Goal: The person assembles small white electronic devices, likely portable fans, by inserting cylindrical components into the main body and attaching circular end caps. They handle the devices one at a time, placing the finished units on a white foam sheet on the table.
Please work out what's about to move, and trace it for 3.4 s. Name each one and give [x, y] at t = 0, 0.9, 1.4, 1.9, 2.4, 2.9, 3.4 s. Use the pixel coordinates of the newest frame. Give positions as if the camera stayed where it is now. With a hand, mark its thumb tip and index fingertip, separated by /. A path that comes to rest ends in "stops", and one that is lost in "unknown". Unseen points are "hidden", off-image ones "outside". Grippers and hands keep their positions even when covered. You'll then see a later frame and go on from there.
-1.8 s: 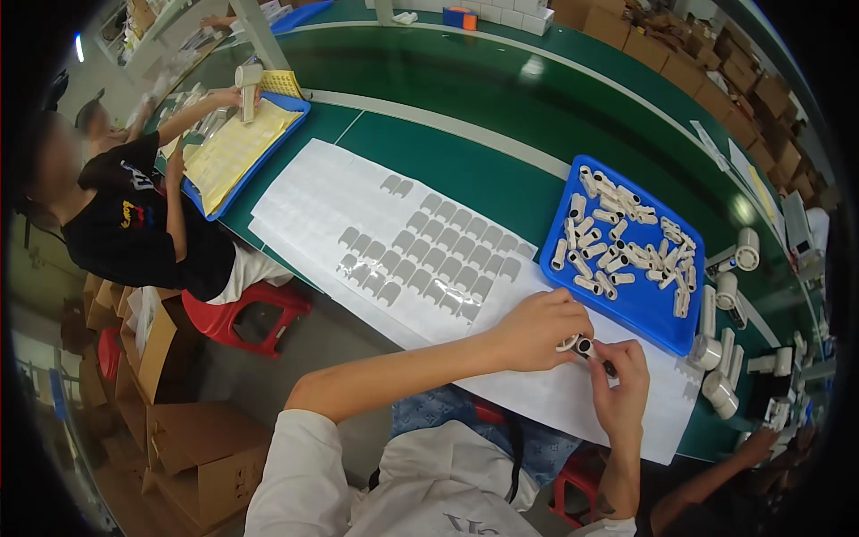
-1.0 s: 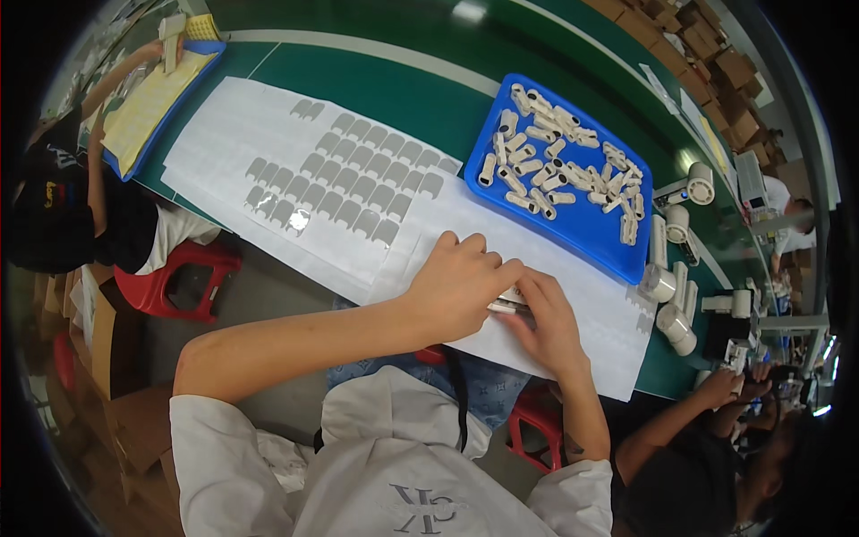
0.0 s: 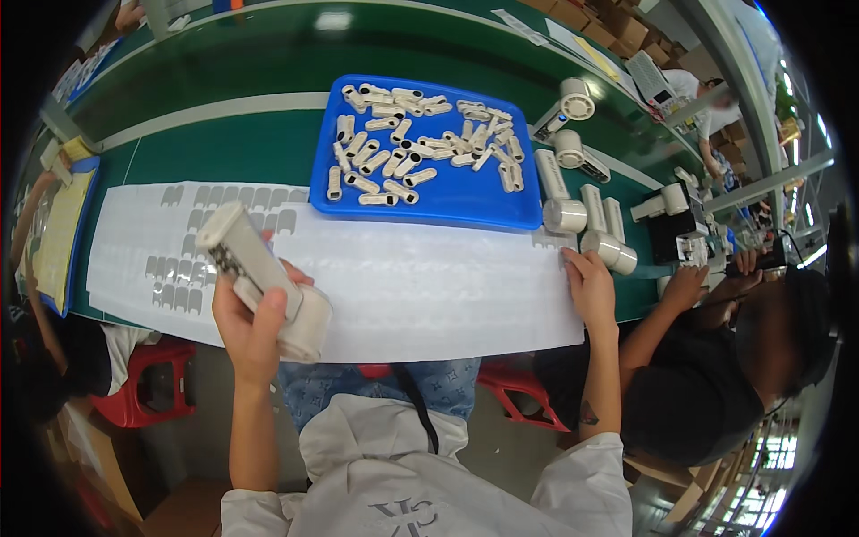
white handheld fan: [266, 282] [331, 294] [331, 303] [397, 309] [407, 309] stops
gray sticker: hidden hidden hidden [445, 319] [420, 320] stops
left hand: [279, 289]/[267, 242] [328, 275]/[319, 225] [356, 291]/[326, 241] [427, 322]/[414, 299] [432, 318]/[420, 295] stops
right hand: [570, 267]/[567, 252] [562, 273]/[569, 263] [575, 270]/[578, 265] [455, 325]/[473, 265] [421, 325]/[445, 282] [421, 324]/[440, 288] [420, 324]/[434, 290]

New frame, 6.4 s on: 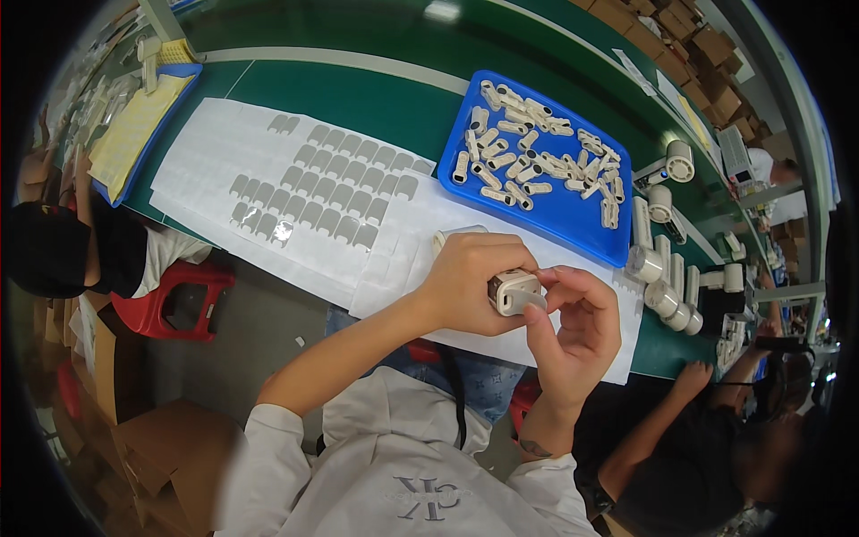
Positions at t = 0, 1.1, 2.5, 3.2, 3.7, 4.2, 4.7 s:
white handheld fan: [511, 290] [512, 291] [514, 288] [293, 73] [229, 85] stops
white handheld fan: [643, 251] [643, 251] [643, 251] [643, 251] [643, 251] [643, 251] [670, 279]
left hand: [525, 303]/[527, 279] [525, 308]/[530, 280] [528, 303]/[531, 277] [339, 103]/[336, 66] [226, 121]/[222, 103] [419, 153]/[420, 136] [476, 182]/[478, 168]
right hand: [523, 311]/[556, 271] [525, 312]/[558, 275] [522, 302]/[553, 269] [543, 294]/[549, 224] [638, 339]/[646, 322] [645, 308]/[666, 267] [659, 291]/[678, 260]

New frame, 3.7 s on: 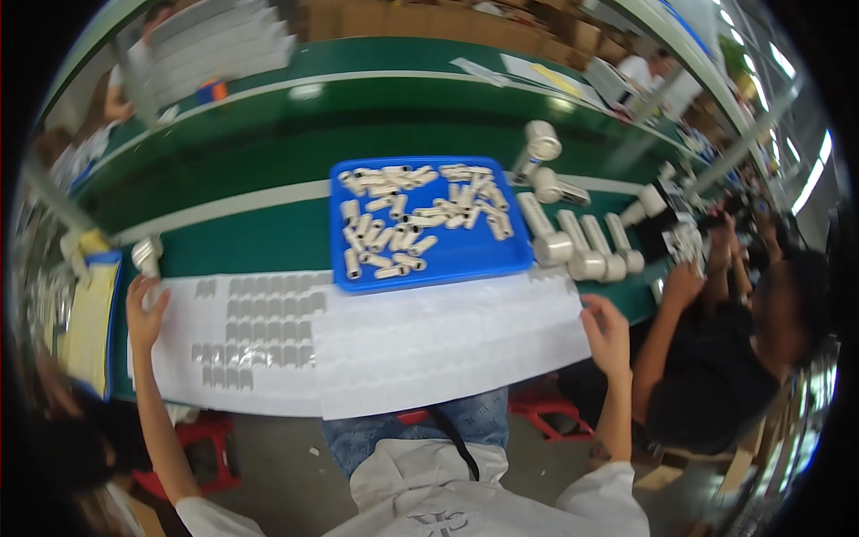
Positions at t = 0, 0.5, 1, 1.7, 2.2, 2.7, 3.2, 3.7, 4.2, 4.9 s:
white handheld fan: [546, 236] [546, 236] [578, 256] [433, 302] [421, 310] [393, 303] [441, 321] [429, 330] [426, 330] [384, 317]
small white cover piece with black circle: hidden hidden hidden [400, 248] [404, 293] [468, 329] [536, 404] [448, 320] [441, 321] [463, 333]
left hand: [161, 294]/[151, 279] [314, 273]/[308, 258] [368, 273]/[365, 259] [400, 259]/[406, 242] [412, 302]/[411, 276] [467, 351]/[467, 308] [423, 338]/[432, 312] [421, 340]/[428, 315] [427, 336]/[427, 312] [448, 343]/[457, 319]
right hand: [583, 316]/[582, 298] [579, 283]/[579, 239] [576, 270]/[580, 233] [389, 349]/[390, 304] [442, 329]/[446, 293] [478, 340]/[467, 309] [555, 402]/[506, 406] [465, 329]/[455, 311] [454, 328]/[450, 311] [469, 339]/[463, 321]

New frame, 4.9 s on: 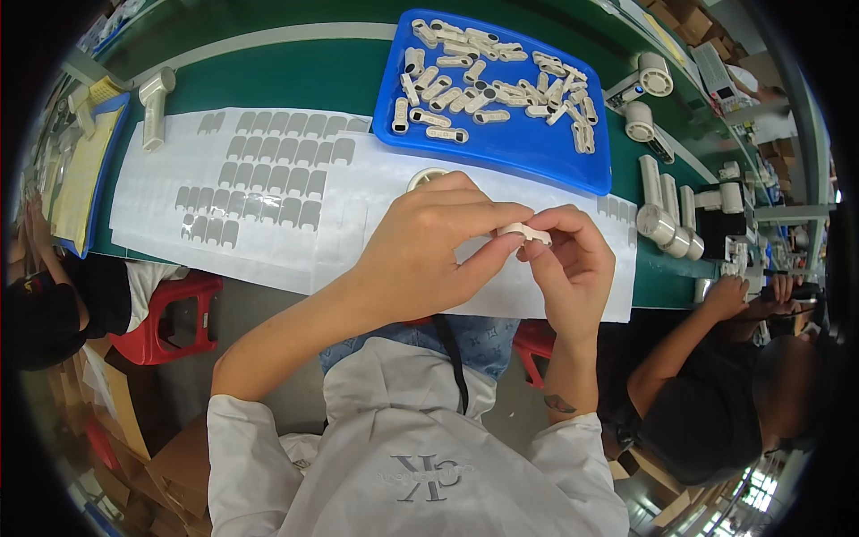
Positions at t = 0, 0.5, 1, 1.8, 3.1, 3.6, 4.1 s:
white handheld fan: [432, 181] [432, 181] [432, 181] [432, 181] [432, 181] [480, 215] [473, 207]
small white cover piece with black circle: [525, 235] [522, 231] [530, 238] [534, 243] [516, 308] [494, 208] [490, 206]
left hand: [502, 241]/[525, 213] [491, 234]/[517, 209] [502, 245]/[530, 219] [497, 241]/[531, 223] [485, 300]/[516, 281] [462, 228]/[484, 193] [465, 221]/[479, 193]
right hand: [527, 245]/[528, 221] [537, 245]/[526, 218] [542, 250]/[531, 218] [562, 261]/[541, 226] [531, 307]/[535, 275] [510, 224]/[506, 202] [501, 220]/[500, 201]

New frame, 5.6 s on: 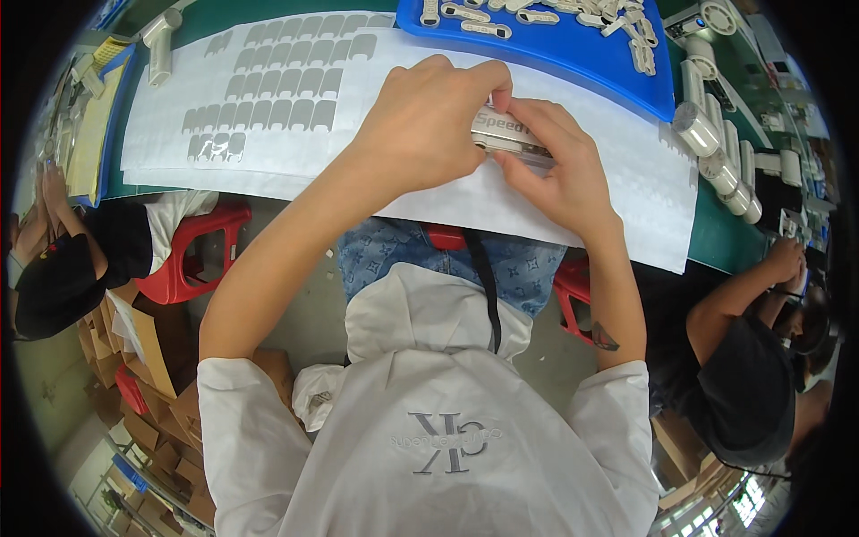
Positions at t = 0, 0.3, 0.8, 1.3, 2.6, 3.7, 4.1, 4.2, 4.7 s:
white handheld fan: [499, 134] [507, 133] [513, 133] [511, 135] [209, 2] [236, 136] [228, 141] stops
left hand: [480, 147]/[489, 105] [474, 144]/[489, 104] [475, 147]/[492, 102] [475, 150]/[491, 101] [208, 20]/outside [239, 145]/[246, 95] [239, 147]/[239, 101] unknown
right hand: [503, 157]/[502, 106] [513, 159]/[506, 106] [522, 161]/[508, 103] [524, 160]/[508, 104] [687, 181]/[696, 160] [397, 63]/[386, 47] [396, 61]/[381, 46] stops

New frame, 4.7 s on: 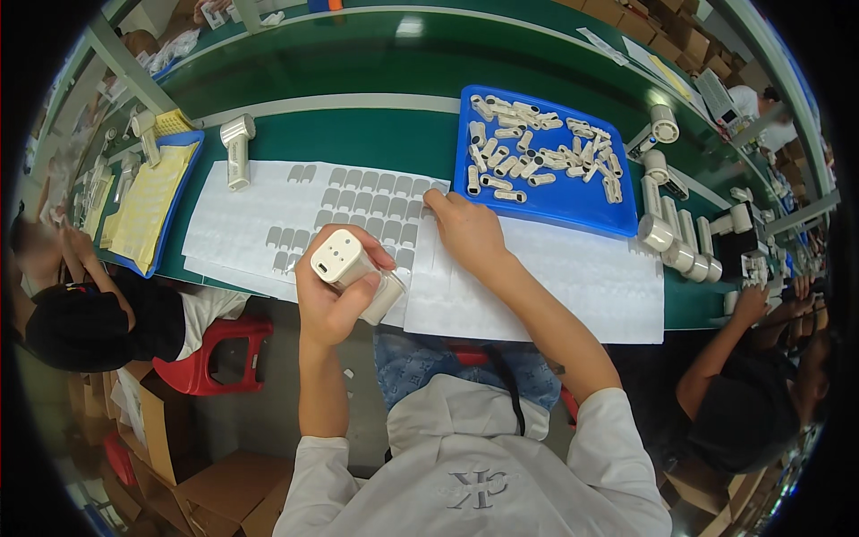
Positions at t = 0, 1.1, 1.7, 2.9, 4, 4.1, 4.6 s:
white handheld fan: [356, 273] [489, 268] [537, 292] hidden [537, 294] stops
gray sticker: [439, 189] [566, 262] [571, 305] [557, 303] stops
left hand: [367, 280]/[370, 245] [514, 277]/[500, 263] [545, 309]/[549, 282] unknown
right hand: [443, 217]/[433, 201] [559, 270]/[572, 253] [578, 309]/[591, 251] [569, 312]/[567, 252] [566, 309]/[566, 260] [566, 310]/[566, 262] [559, 308]/[565, 262]

